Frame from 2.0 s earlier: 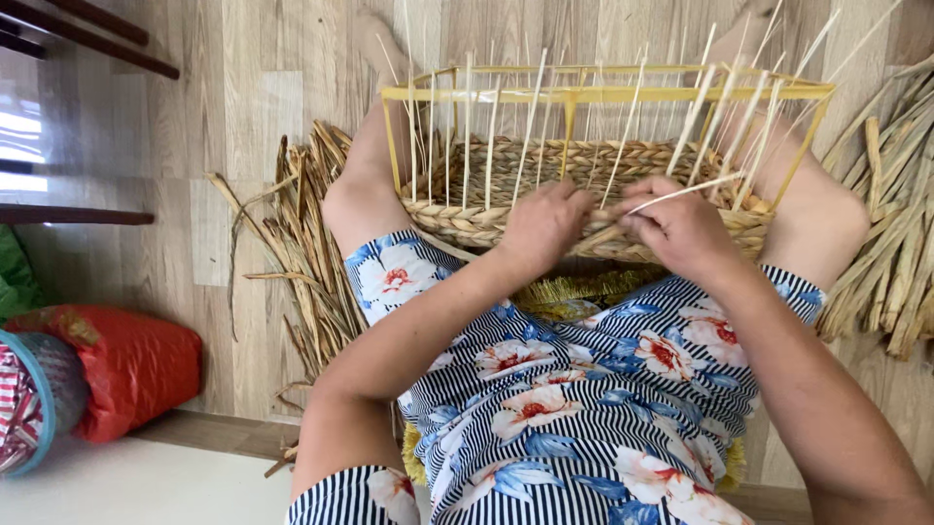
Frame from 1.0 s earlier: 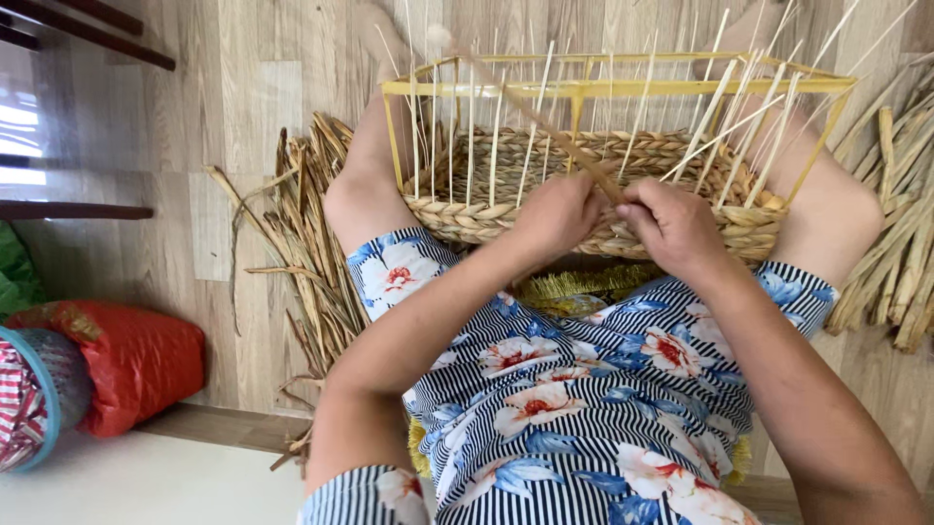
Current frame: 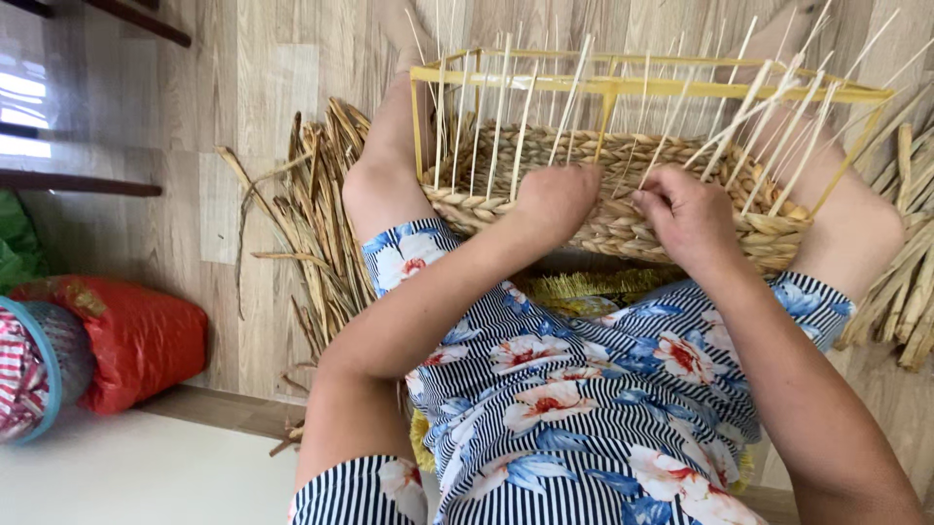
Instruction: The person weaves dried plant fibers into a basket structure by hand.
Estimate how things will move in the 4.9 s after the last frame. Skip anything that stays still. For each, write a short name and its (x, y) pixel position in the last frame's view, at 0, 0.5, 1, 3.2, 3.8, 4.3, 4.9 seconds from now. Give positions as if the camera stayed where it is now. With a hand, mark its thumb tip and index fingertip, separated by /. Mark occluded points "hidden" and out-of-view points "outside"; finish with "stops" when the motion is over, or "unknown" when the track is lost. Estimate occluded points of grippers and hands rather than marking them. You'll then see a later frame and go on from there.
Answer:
woven basket with yellow frame: (628, 168) (633, 173) (621, 170) (592, 171) (639, 173) (639, 173) (651, 177)
short dried fiber strand: hidden hidden (569, 268) (532, 291) stops
long pale dried fiber strand: hidden hidden hidden (406, 223) (549, 237) (535, 188) (454, 250)
left hand: (588, 199)/(584, 182) (554, 236)/(561, 218) (594, 213)/(591, 218) (398, 252)/(397, 246) (472, 299)/(494, 272) (519, 284)/(502, 188) (620, 228)/(623, 195)
right hand: (637, 188)/(642, 187) (613, 200)/(627, 209) (612, 206)/(617, 191) (653, 208)/(652, 199) (550, 259)/(530, 242) (656, 195)/(646, 196) (660, 203)/(664, 192)

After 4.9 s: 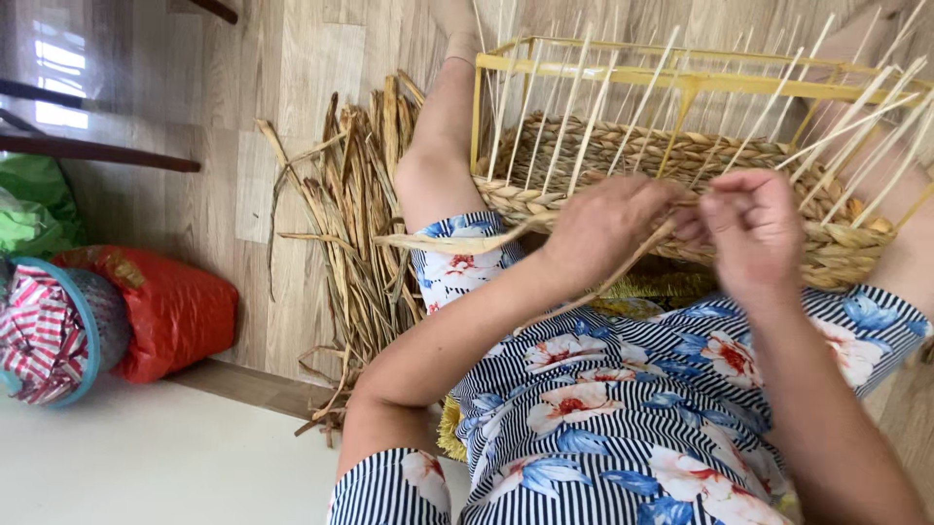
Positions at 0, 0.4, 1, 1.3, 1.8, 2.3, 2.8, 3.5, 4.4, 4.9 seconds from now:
short dried fiber strand: (613, 277) (613, 277) (589, 308) (519, 194) (640, 130) (695, 94) (580, 233) (633, 208) (551, 259) (577, 268)
long pale dried fiber strand: (489, 241) (466, 219) (484, 237) (460, 230) (477, 232) (475, 229) (428, 241) (481, 206) (510, 183) (471, 201)
left hand: (666, 224)/(671, 189) (635, 197)/(634, 189) (663, 243)/(639, 206) (615, 176)/(615, 165) (640, 185)/(635, 177) (656, 164)/(661, 125) (495, 154)/(471, 138) (598, 203)/(596, 192) (623, 195)/(627, 192) (599, 209)/(593, 179)
right hand: (711, 198)/(715, 188) (661, 225)/(669, 219) (677, 188)/(678, 186) (676, 189)/(679, 193) (659, 182)/(668, 180) (655, 190)/(652, 192) (662, 182)/(658, 171) (660, 190)/(654, 178) (638, 209)/(644, 200) (615, 220)/(607, 204)

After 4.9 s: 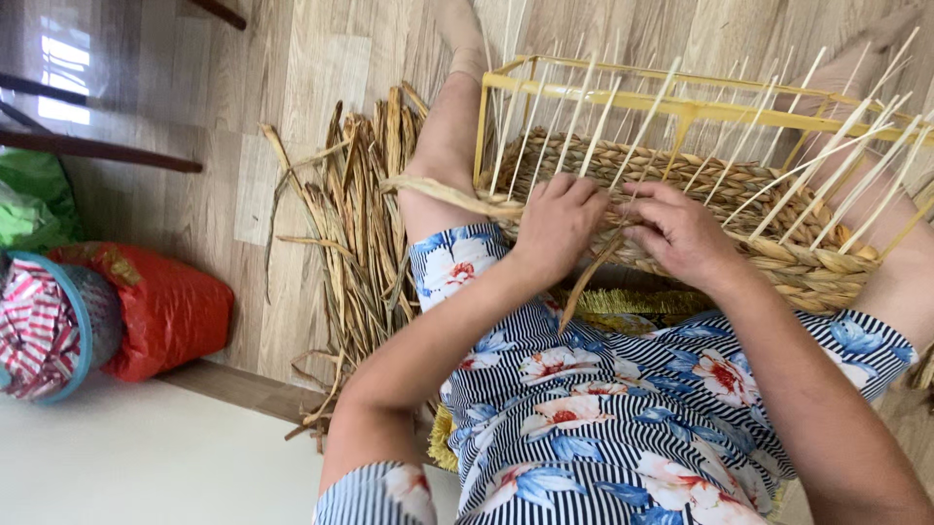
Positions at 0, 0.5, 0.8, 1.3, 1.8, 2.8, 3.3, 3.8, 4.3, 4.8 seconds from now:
woven basket with yellow frame: (689, 190) (702, 190) (713, 189) (713, 195) (700, 196) (702, 182) (689, 190) (695, 174) stops
short dried fiber strand: (587, 277) (625, 267) (647, 273) (651, 278) (624, 226) hidden hidden hidden hidden hidden
long pale dried fiber strand: (482, 206) (526, 214) (548, 225) (541, 247) (487, 225) (496, 268) (542, 321) (554, 290) stops
left hand: (609, 220)/(605, 191) (504, 187)/(485, 179) (535, 216)/(503, 182) (515, 266)/(505, 257) (631, 233)/(629, 218) (593, 230)/(595, 224) (365, 332)/(356, 336) (445, 258)/(433, 260) (448, 235)/(463, 223) (560, 264)/(559, 196)
right hand: (624, 233)/(617, 216) (658, 205)/(652, 197) (677, 207)/(672, 200) (683, 214)/(674, 207) (669, 217)/(664, 214) (635, 230)/(630, 225) (647, 210)/(642, 203) (698, 217)/(699, 212) (599, 229)/(585, 196) (669, 197)/(670, 197)

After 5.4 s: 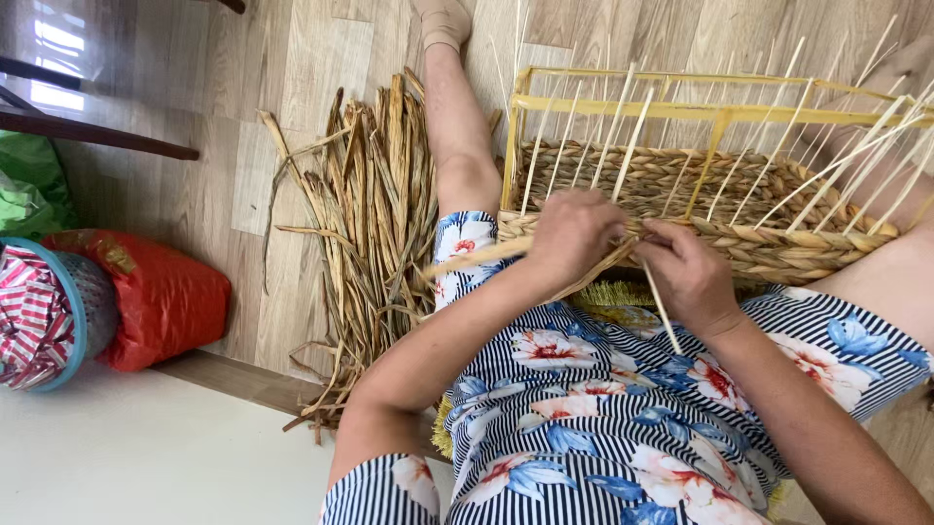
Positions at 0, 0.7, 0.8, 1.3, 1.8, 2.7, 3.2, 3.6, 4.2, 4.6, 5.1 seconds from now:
woven basket with yellow frame: (703, 182) (703, 179) (704, 182) (717, 186) (711, 182) (720, 189) (713, 196) (707, 184) (711, 184) (726, 191) (713, 194)
long pale dried fiber strand: (584, 280) (484, 283) (485, 268) (574, 245) (563, 275) (490, 215) (481, 207) (504, 219) (569, 246) (461, 239) (503, 236)
long golden dried fiber strand: (496, 251) (492, 262) (493, 242) (585, 205) (569, 138) (487, 276) (496, 222) (483, 226) (465, 232) (472, 234) (503, 228)
left hand: (616, 227)/(613, 219) (610, 255)/(621, 238) (605, 218)/(606, 206) (566, 212)/(562, 208) (613, 205)/(619, 193) (584, 251)/(583, 224) (573, 244)/(585, 221) (600, 229)/(594, 219) (554, 230)/(559, 217) (552, 199)/(554, 197) (454, 243)/(434, 228)
right hand: (631, 251)/(637, 243) (639, 207)/(637, 206) (637, 211)/(639, 210) (610, 230)/(618, 228) (636, 235)/(641, 222) (627, 213)/(617, 202) (585, 233)/(596, 219) (607, 236)/(616, 229) (595, 214)/(594, 212) (606, 211)/(603, 203) (570, 234)/(578, 231)

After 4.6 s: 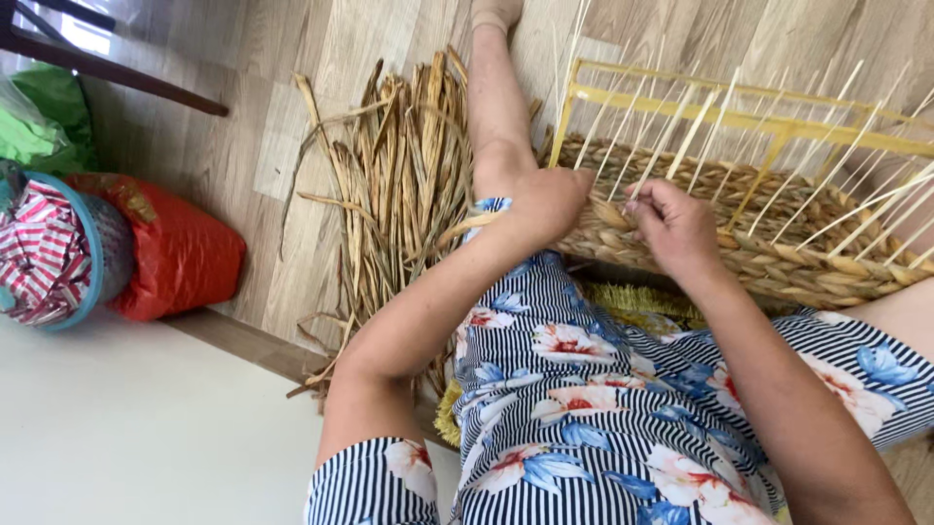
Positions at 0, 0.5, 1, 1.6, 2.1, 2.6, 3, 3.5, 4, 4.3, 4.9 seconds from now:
long pale dried fiber strand: (474, 222) (523, 221) (554, 246) (476, 189) (456, 206) (485, 172) (455, 208) (456, 223) (448, 230) (444, 235) (434, 244)
long golden dried fiber strand: (489, 216) (524, 211) (551, 128) (572, 234) (477, 231) (463, 215) (470, 211) (477, 207) (467, 215) (461, 220) (449, 229)
left hand: (574, 188)/(576, 185) (474, 221)/(454, 204) (607, 198)/(610, 186) (577, 204)/(571, 195) (561, 213)/(568, 201) (559, 219)/(565, 200) (566, 174)/(574, 207) (560, 230)/(548, 199) (534, 186)/(536, 177) (537, 194)/(534, 184) (527, 205)/(529, 192)
right hand: (630, 203)/(627, 195) (591, 224)/(599, 221) (611, 213)/(616, 204) (605, 199)/(601, 201) (608, 190)/(600, 188) (579, 212)/(582, 209) (599, 205)/(603, 196) (592, 200)/(584, 193) (627, 240)/(627, 227) (805, 388)/(779, 381) (557, 220)/(561, 204)

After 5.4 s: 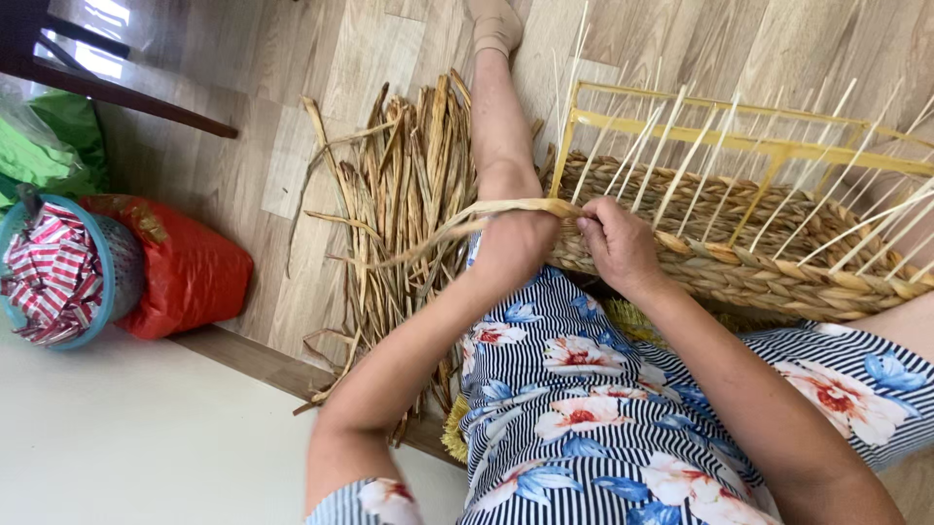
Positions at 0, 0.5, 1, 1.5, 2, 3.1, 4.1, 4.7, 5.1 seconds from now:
woven basket with yellow frame: (747, 207) (745, 209) (748, 214) (744, 211) (750, 214) (730, 201) (737, 210) (713, 170) (654, 114)
long pale dried fiber strand: (452, 233) (541, 226) (449, 229) (432, 230) (446, 235) (477, 226) (427, 224) (486, 172) (647, 8)
long golden dried fiber strand: (489, 209) (513, 166) (515, 265) (543, 215) (463, 114) (474, 175) (518, 206) (543, 195) (705, 357)
left hand: (550, 226)/(551, 215) (559, 227)/(572, 234) (526, 220)/(521, 219) (535, 218)/(519, 205) (528, 230)/(520, 229) (463, 169)/(462, 159) (520, 193)/(505, 197) (526, 221)/(514, 210) (405, 151)/(395, 129)
right hand: (580, 219)/(587, 217) (567, 212)/(575, 210) (573, 211)/(569, 206) (567, 202)/(578, 204) (557, 206)/(565, 212) (555, 213)/(555, 190) (534, 204)/(543, 199) (555, 150)/(567, 166) (821, 113)/(825, 124)

